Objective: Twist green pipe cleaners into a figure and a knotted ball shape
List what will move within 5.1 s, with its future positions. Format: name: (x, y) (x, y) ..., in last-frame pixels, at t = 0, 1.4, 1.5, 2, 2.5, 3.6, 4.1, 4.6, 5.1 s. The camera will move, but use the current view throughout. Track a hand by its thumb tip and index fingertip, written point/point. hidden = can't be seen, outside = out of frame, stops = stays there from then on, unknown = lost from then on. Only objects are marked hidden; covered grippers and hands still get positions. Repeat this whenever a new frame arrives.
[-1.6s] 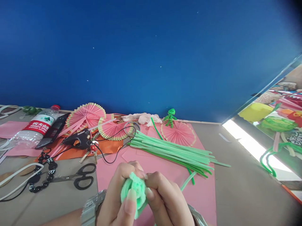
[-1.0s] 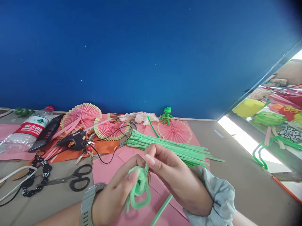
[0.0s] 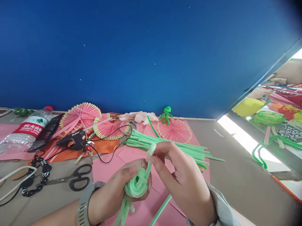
light green pipe cleaner figure with ball head: (137, 184) (132, 189) (134, 189) (130, 187) (133, 176) (136, 167) (136, 163) (132, 162) (132, 159)
right hand: (153, 155)/(150, 155) (156, 187)/(139, 189) (157, 193)/(146, 200) (164, 175)/(162, 181) (145, 164)/(153, 168) (145, 153)/(139, 155) (139, 169)/(134, 153) (140, 168)/(140, 167) (145, 170)/(139, 165)

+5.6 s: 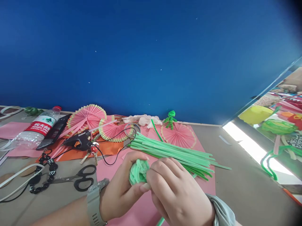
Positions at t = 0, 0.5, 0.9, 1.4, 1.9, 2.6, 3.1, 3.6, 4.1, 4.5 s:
light green pipe cleaner figure with ball head: (139, 173) (136, 167) (136, 176) (135, 171) (140, 177) (141, 177) (142, 179) (146, 186) (145, 183) (147, 187)
left hand: (146, 182)/(147, 159) (136, 170)/(143, 160) (125, 179)/(143, 167) (126, 168)/(139, 163) (146, 188)/(147, 158) (132, 177)/(145, 165) (137, 180)/(151, 171) (139, 182)/(152, 172) (143, 185)/(154, 172) (145, 190)/(155, 173)
right hand: (154, 179)/(147, 183) (150, 187)/(142, 191) (150, 193)/(143, 206) (158, 193)/(145, 189) (164, 180)/(162, 192) (156, 187)/(154, 179) (155, 190)/(149, 186) (161, 188)/(163, 184) (157, 176)/(161, 182) (158, 172)/(163, 183)

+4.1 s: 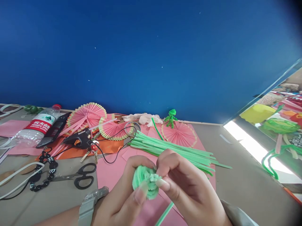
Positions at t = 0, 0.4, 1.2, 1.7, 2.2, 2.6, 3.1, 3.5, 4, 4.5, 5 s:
light green pipe cleaner figure with ball head: (146, 182) (147, 186) (146, 180) (144, 172) (144, 175) (145, 179) (149, 185) (145, 179) (145, 177) (143, 175) (150, 179)
left hand: (143, 184)/(154, 170) (145, 189)/(156, 171) (140, 185)/(152, 167) (135, 167)/(146, 161) (133, 164)/(145, 165) (142, 184)/(149, 163) (147, 190)/(156, 170) (140, 182)/(151, 165) (138, 173)/(150, 165) (139, 164)/(152, 162) (141, 169)/(156, 169)
right hand: (158, 175)/(162, 180) (158, 171)/(164, 182) (157, 174)/(157, 173) (149, 175)/(149, 165) (153, 176)/(148, 164) (156, 168)/(158, 175) (156, 171)/(157, 176) (155, 175)/(154, 171) (153, 180)/(145, 166) (155, 179)/(144, 176) (150, 185)/(153, 180)

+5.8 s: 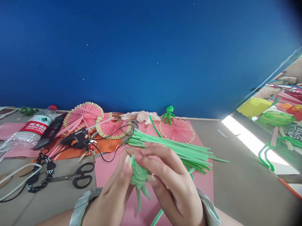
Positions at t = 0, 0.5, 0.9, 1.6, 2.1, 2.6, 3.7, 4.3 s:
light green pipe cleaner figure with ball head: (139, 173) (139, 169) (141, 166) (143, 149) stops
left hand: (129, 158)/(147, 153) (136, 150)/(156, 150) (141, 158)/(154, 157) (140, 149)/(153, 144) (144, 150)/(152, 143) (142, 148)/(153, 143) (144, 156)/(150, 153) (144, 159)/(149, 161)
right hand: (149, 178)/(136, 161) (141, 172)/(132, 153) (143, 170)/(131, 151) (144, 162)/(143, 140) (148, 151)/(141, 143) (143, 157)/(141, 140) (146, 154)/(141, 139) (147, 153)/(140, 145)

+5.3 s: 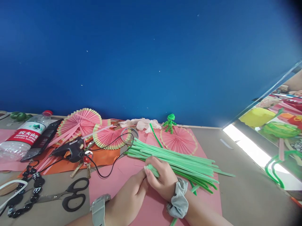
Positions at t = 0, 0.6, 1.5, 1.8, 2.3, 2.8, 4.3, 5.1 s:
light green pipe cleaner figure with ball head: (152, 170) (152, 170) (136, 152) (144, 160) (145, 163) (156, 183) (153, 175) (144, 157)
left hand: (149, 177)/(156, 173) (151, 177)/(157, 182) (136, 158)/(140, 166) (142, 166)/(145, 173) (145, 171)/(152, 174) (153, 190)/(155, 197) (147, 179)/(151, 186) (137, 161)/(136, 178)
right hand: (148, 168)/(146, 168) (147, 166)/(148, 171) (149, 193)/(148, 198) (148, 155)/(146, 149) (148, 164)/(147, 166) (150, 173)/(157, 177) (148, 193)/(151, 174) (151, 162)/(144, 146)

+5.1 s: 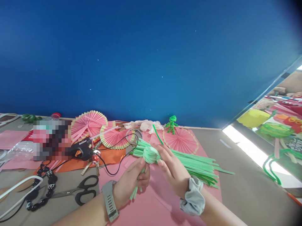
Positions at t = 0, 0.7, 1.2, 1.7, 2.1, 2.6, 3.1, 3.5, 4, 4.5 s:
light green pipe cleaner figure with ball head: (151, 155) (151, 162) (142, 149) (143, 150) (142, 149) (141, 148) (149, 145) (143, 146) (152, 152) (148, 147)
left hand: (144, 159)/(144, 174) (147, 164)/(148, 180) (143, 158)/(146, 170) unknown
right hand: (157, 159)/(151, 145) (153, 163)/(147, 156) (152, 163)/(151, 167) (151, 164)/(149, 167) (151, 161)/(151, 167) (149, 162)/(151, 163) (153, 159)/(154, 163) (156, 155)/(154, 159) (165, 171)/(164, 178) (174, 187)/(174, 199)

